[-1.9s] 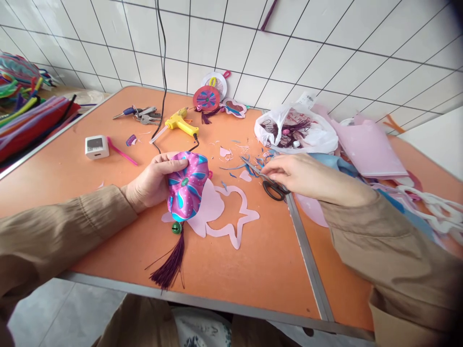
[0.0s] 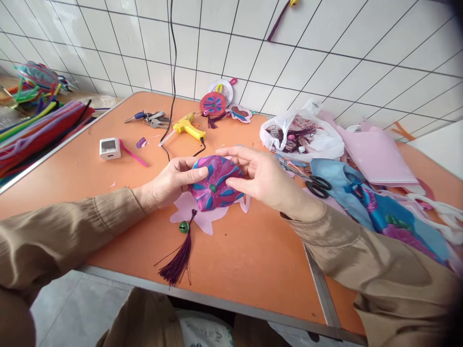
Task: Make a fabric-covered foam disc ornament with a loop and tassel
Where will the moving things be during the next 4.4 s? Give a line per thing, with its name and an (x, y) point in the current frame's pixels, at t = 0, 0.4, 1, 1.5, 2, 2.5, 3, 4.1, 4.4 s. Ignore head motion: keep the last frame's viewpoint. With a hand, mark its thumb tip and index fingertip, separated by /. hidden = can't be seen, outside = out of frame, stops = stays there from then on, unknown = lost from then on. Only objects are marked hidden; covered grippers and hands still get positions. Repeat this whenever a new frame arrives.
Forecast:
magenta and blue floral fabric circle: (215, 183) (211, 180) (210, 176) (217, 185) (215, 190) (213, 186) (212, 185) (220, 173) (216, 171)
left hand: (215, 171)/(215, 174) (213, 170)/(210, 174) (206, 162)/(205, 170) (216, 178)/(210, 188) (219, 185)/(215, 191) (216, 180)/(210, 189) (215, 178)/(209, 188) (214, 189)/(208, 189) (210, 179)/(208, 179)
right hand: (223, 182)/(212, 155) (223, 182)/(220, 143) (226, 180)/(224, 142) (229, 184)/(222, 139) (225, 184)/(217, 148) (226, 174)/(222, 153) (225, 181)/(217, 163) (229, 169)/(234, 170) (210, 176)/(217, 175)

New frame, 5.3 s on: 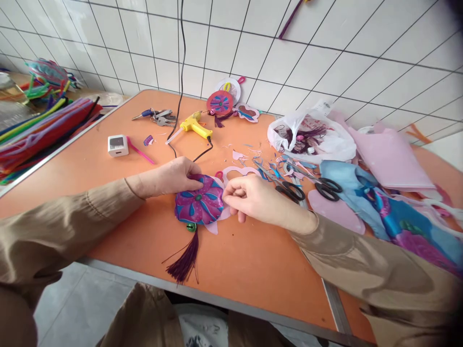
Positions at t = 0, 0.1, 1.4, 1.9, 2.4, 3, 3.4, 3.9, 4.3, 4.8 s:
magenta and blue floral fabric circle: (200, 200) (201, 200) (210, 190) (216, 180) (215, 178) (209, 177) (214, 177) (216, 179) (220, 178) (219, 187)
pink foam disc with loop and tassel: (210, 202) (211, 202) (214, 185) (214, 185) (212, 182) (209, 181) (212, 181) (213, 182) (216, 182) (217, 186)
left hand: (203, 187)/(189, 188) (204, 187)/(193, 190) (219, 160)/(205, 176) (214, 171)/(204, 173) (213, 167)/(205, 168) (211, 159)/(196, 166) (191, 128)/(200, 162) (213, 153)/(202, 164) (214, 166)/(204, 164) (221, 175)/(207, 167)
right hand: (223, 202)/(228, 207) (222, 189)/(229, 198) (220, 179)/(230, 189) (230, 168)/(234, 174) (229, 170)/(236, 177) (225, 176)/(236, 188) (230, 172)/(236, 178) (227, 175)/(234, 174) (230, 163)/(234, 164) (225, 172)/(232, 177)

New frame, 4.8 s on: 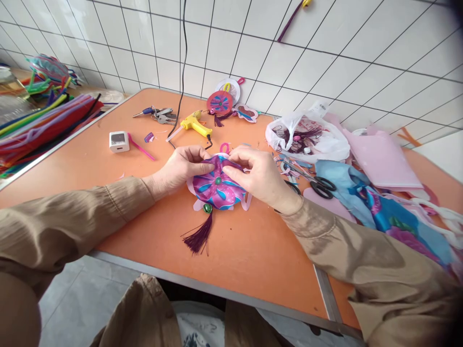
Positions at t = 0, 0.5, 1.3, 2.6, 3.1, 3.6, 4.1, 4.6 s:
magenta and blue floral fabric circle: (218, 182) (217, 182) (216, 185) (216, 168) (218, 175) (220, 174) (221, 176) (223, 172)
pink foam disc with loop and tassel: (216, 180) (216, 181) (216, 183) (216, 169) (218, 173) stops
left hand: (221, 170)/(207, 163) (227, 171)/(211, 169) (230, 171)/(211, 173) (198, 122)/(215, 160) (225, 160)/(208, 172) (226, 163)/(215, 168) (226, 161)/(211, 171) unknown
right hand: (224, 168)/(231, 172) (221, 169)/(226, 169) (220, 164)/(228, 152) (231, 158)/(240, 165) (224, 161)/(231, 165) (234, 153)/(237, 164) (233, 157)/(239, 164) (234, 156)/(242, 163)

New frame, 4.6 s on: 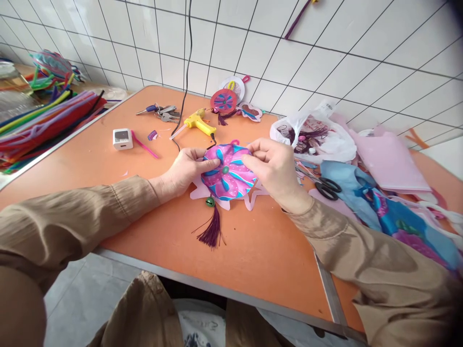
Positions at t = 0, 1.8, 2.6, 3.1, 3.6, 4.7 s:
right hand: (239, 155)/(248, 162) (234, 158)/(238, 167) (234, 148)/(247, 168) (231, 158)/(241, 168) (237, 158)/(246, 168) (238, 160)/(250, 169)

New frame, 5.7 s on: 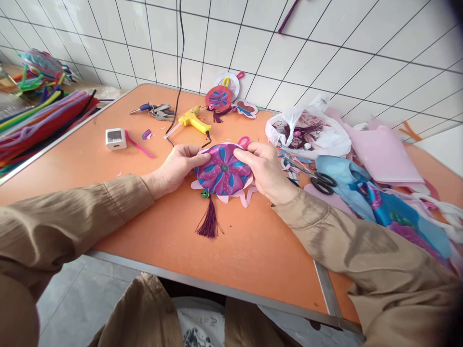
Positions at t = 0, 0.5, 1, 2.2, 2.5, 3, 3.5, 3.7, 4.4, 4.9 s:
pink foam disc with loop and tassel: (224, 170) (228, 166) (228, 168) (224, 165) (223, 167) (219, 162) stops
left hand: (219, 156)/(205, 166) (219, 156)/(211, 167) (222, 162)/(212, 166) (218, 161)/(208, 168) (221, 162)/(208, 169) (219, 154)/(212, 162) stops

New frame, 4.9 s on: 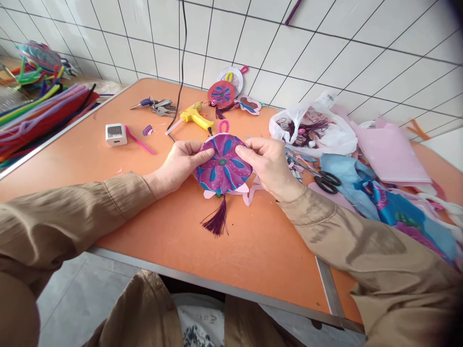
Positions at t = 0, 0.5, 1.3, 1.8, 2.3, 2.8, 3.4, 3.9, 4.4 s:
magenta and blue floral fabric circle: (222, 163) (221, 164) (219, 170) (221, 176) (220, 177) (219, 178) (223, 182) (234, 187) (225, 175)
pink foam disc with loop and tassel: (222, 162) (221, 163) (219, 169) (221, 175) (220, 176) (219, 176) (224, 174) (222, 181) (222, 174)
left hand: (224, 150)/(215, 161) (222, 147)/(214, 161) (221, 147)/(210, 165) (228, 154)/(209, 169) (225, 155)/(209, 168) (224, 156)/(210, 169) (215, 168)/(223, 169) (214, 176)/(227, 178) (201, 129)/(209, 168)
right hand: (230, 145)/(247, 163) (229, 147)/(245, 163) (229, 152)/(236, 166) (229, 155)/(238, 169) (227, 157)/(239, 172) (229, 159)/(236, 171) (242, 168)/(234, 172) (242, 182)/(233, 181) (237, 163)/(241, 176)

